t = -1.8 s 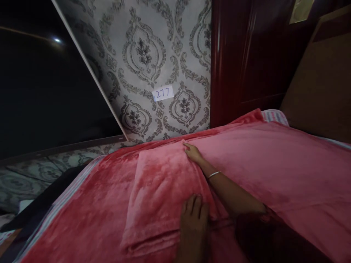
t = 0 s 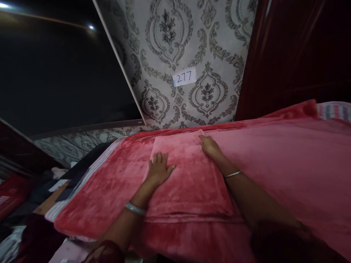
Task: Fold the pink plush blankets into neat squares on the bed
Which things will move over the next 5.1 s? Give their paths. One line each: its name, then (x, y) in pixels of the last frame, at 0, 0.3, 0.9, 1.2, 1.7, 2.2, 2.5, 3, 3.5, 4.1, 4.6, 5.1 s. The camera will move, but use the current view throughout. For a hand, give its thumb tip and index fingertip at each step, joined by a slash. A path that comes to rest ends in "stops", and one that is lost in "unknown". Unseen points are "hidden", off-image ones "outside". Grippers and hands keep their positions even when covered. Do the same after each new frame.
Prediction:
pink plush blanket: (228, 167) (227, 167) (222, 165) (220, 164) (222, 168) (220, 169) (219, 169) (226, 169) (237, 170) (234, 176) (233, 183) (233, 183)
left hand: (172, 163)/(165, 153) (173, 168)/(166, 157) (165, 149)/(166, 149) (169, 142)/(166, 137) (172, 143)/(167, 139) (173, 144)/(166, 139) (174, 144)/(167, 139) (175, 144)/(167, 139) (169, 150)/(167, 143) (170, 182)/(166, 165) stops

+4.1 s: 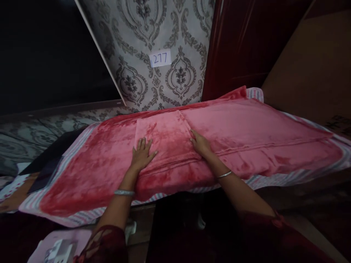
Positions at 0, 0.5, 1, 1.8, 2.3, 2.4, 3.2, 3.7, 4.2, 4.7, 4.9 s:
pink plush blanket: (200, 131) (199, 133) (199, 133) (199, 133) (194, 134) (194, 134) (193, 137) stops
left hand: (155, 151)/(150, 140) (156, 151)/(151, 140) (157, 151)/(150, 140) (155, 153)/(149, 141) (143, 130)/(145, 129) (144, 124)/(145, 122) (152, 125)/(148, 121) (146, 124)/(142, 122) (168, 121)/(166, 117) (144, 125)/(138, 123) (153, 124)/(149, 120)
right hand: (191, 139)/(190, 130) (194, 146)/(192, 134) (193, 146)/(192, 135) (171, 137)/(174, 126) (179, 121)/(179, 115) (178, 116)/(179, 110) (172, 114)/(172, 108) (169, 118)/(170, 116) stops

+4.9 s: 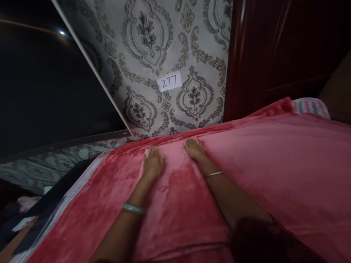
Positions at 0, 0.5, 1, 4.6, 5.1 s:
left hand: (164, 157)/(159, 150) (160, 191)/(154, 176) (158, 196)/(157, 180) unknown
right hand: (185, 143)/(185, 142) (185, 144)/(185, 142) (190, 144)/(190, 135) outside/(77, 253) outside

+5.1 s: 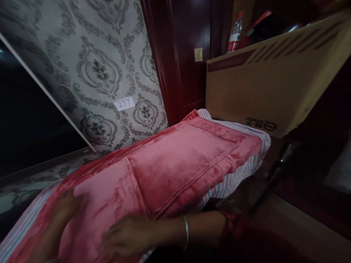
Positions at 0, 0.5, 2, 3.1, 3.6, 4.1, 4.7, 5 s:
pink plush blanket: (147, 184) (147, 184) (147, 184) (147, 184) (155, 181) (150, 185) (145, 188) (144, 189)
left hand: (80, 192)/(73, 189) (133, 169)/(128, 167) unknown
right hand: (106, 256)/(99, 254) (215, 141)/(214, 134) (190, 131)/(189, 129) (202, 130)/(202, 129) (220, 139)/(220, 136) unknown

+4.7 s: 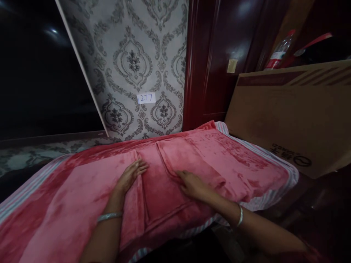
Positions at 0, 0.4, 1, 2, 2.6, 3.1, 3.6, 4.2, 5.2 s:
left hand: (140, 163)/(143, 160) (155, 155)/(151, 153) (156, 152)/(155, 147) (151, 154)/(148, 153) (152, 166)/(147, 157) (151, 170)/(150, 159) unknown
right hand: (183, 186)/(175, 175) (187, 197)/(177, 185) (177, 203)/(166, 193) (165, 215)/(155, 208) (165, 213)/(160, 203) (197, 188)/(192, 178) (186, 174)/(183, 164) (175, 142)/(172, 137) (163, 154)/(163, 147)

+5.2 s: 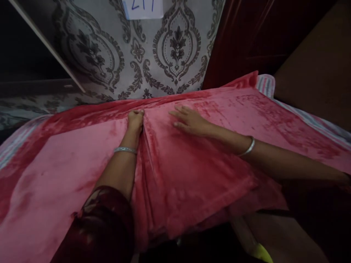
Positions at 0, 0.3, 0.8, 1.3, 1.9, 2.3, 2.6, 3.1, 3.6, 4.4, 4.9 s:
pink plush blanket: (141, 168) (140, 174) (138, 172) (145, 179) stops
left hand: (144, 110)/(141, 113) (141, 112)/(141, 114) (143, 112)/(140, 106) (167, 124)/(163, 115) (126, 138)/(118, 124) (92, 162)/(88, 152) (56, 209)/(49, 191) outside outside outside outside
right hand: (171, 124)/(170, 112) (163, 158)/(158, 139) (157, 191)/(145, 162) (162, 214)/(148, 183) (162, 206)/(149, 182) (165, 201)/(151, 182) (168, 196)/(155, 179) (166, 197)/(154, 179) (153, 175)/(154, 167) (139, 183)/(140, 166) (137, 190)/(133, 162)

